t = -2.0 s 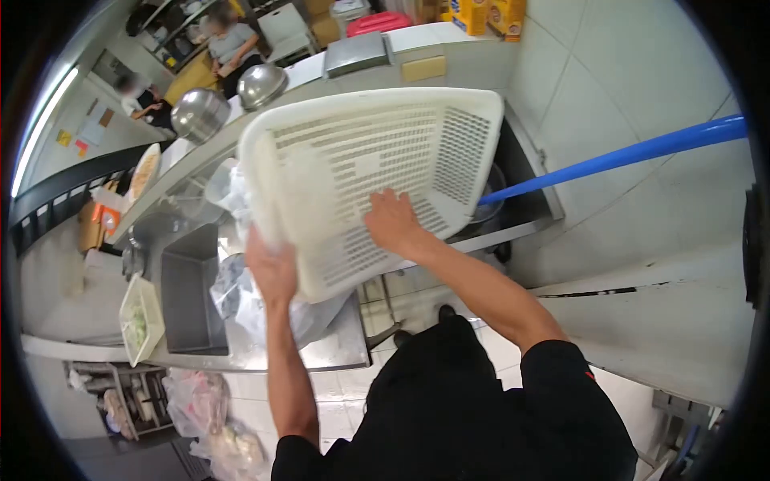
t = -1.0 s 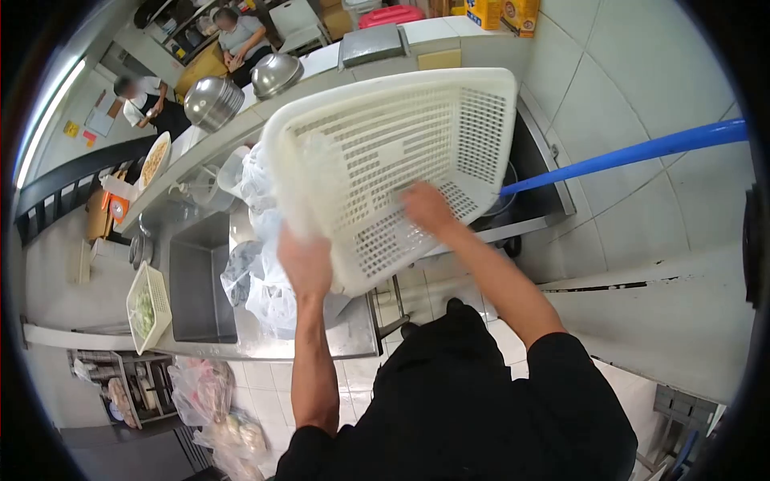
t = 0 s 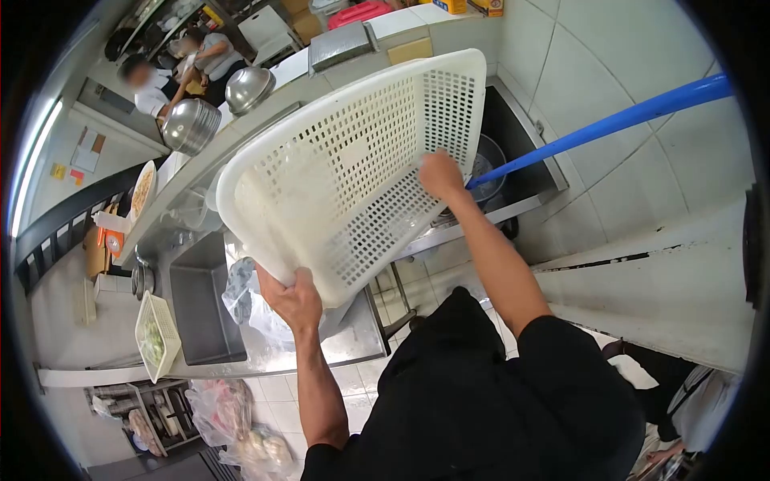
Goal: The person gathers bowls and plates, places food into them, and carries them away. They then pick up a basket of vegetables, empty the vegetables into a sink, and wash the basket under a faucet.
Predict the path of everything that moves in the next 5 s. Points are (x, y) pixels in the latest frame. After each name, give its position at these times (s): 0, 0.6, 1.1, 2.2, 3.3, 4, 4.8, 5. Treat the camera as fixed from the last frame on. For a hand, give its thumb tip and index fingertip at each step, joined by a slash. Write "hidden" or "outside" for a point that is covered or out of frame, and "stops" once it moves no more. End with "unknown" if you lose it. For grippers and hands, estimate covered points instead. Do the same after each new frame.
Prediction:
white perforated plastic basket: (356, 171) (348, 172) (367, 167) (378, 163) (373, 173) (387, 223) (416, 217) (413, 205)
green scouring sponge: hidden hidden (365, 221) hidden hidden (193, 209) hidden hidden
chrome faucet handle: hidden hidden hidden hidden hidden (355, 139) (406, 112) (412, 108)
left hand: (299, 272)/(281, 245) (299, 269)/(284, 244) (308, 252)/(292, 224) (308, 236)/(302, 218) (314, 256)/(297, 228) (354, 264)/(341, 245) (377, 256)/(369, 242) (374, 250)/(368, 244)
right hand: (418, 177)/(413, 174) (374, 200)/(375, 199) (380, 201)/(377, 198) (318, 176)/(316, 174) (422, 178)/(425, 176) (190, 198)/(186, 197) (389, 122)/(385, 125) (414, 121)/(420, 120)

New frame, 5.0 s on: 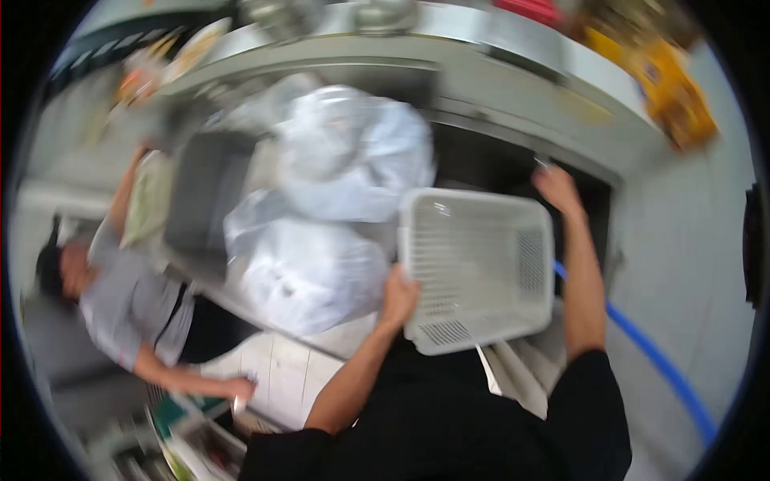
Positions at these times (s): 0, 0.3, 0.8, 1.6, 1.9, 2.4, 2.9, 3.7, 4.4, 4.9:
white perforated plastic basket: (479, 267) (466, 272) (461, 262) (473, 262) (490, 271) (499, 262) (513, 246) (509, 255) (509, 257) (495, 235)
left hand: (414, 284)/(412, 271) (419, 292)/(412, 274) (419, 267)/(406, 250) (434, 191)/(440, 177) (466, 188)/(469, 173) (477, 207)/(484, 190) (297, 165)/(292, 143) (256, 187)/(255, 167) (478, 210)/(478, 199) (449, 208)/(454, 200)
right hand: (536, 179)/(540, 180) (554, 189)/(551, 187) (531, 197)/(530, 191) (527, 231)/(528, 227) (547, 265)/(542, 258) (547, 301)/(545, 292) (554, 287)/(556, 274) (557, 292)/(556, 281) (555, 291)/(556, 285) (540, 188)/(532, 191)

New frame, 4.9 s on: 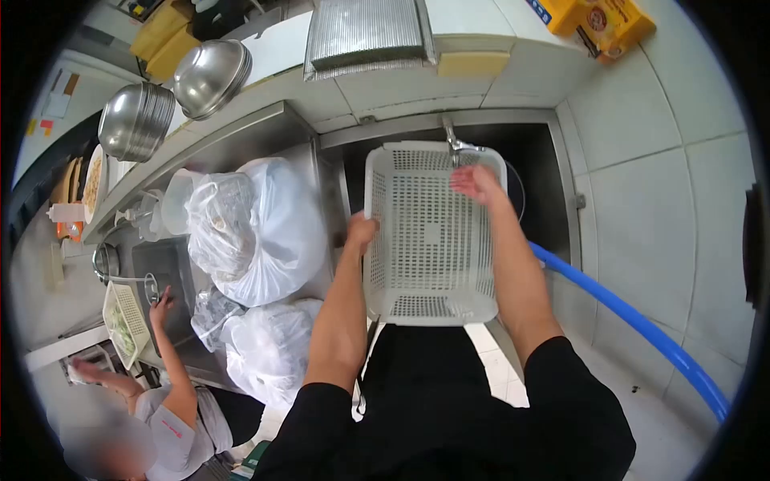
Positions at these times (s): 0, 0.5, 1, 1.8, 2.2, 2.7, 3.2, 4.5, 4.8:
white perforated plastic basket: (433, 233) (443, 227) (437, 223) (441, 223) (441, 220) (433, 225) (427, 225) (421, 248) (416, 253)
left hand: (375, 228)/(378, 215) (393, 202)/(400, 189) (390, 198)/(397, 184) (389, 198)/(399, 182) (388, 195)/(396, 184) (383, 195)/(392, 182) (377, 197)/(386, 183) (374, 260)/(367, 238) (365, 271)/(361, 245)
right hand: (462, 167)/(455, 172) (444, 169)/(435, 171) (446, 173)/(440, 173) (391, 228)/(385, 231) (385, 243)/(380, 244) (448, 175)/(441, 179) (457, 173)/(450, 176) (447, 199)/(444, 204) (422, 226)/(423, 233)

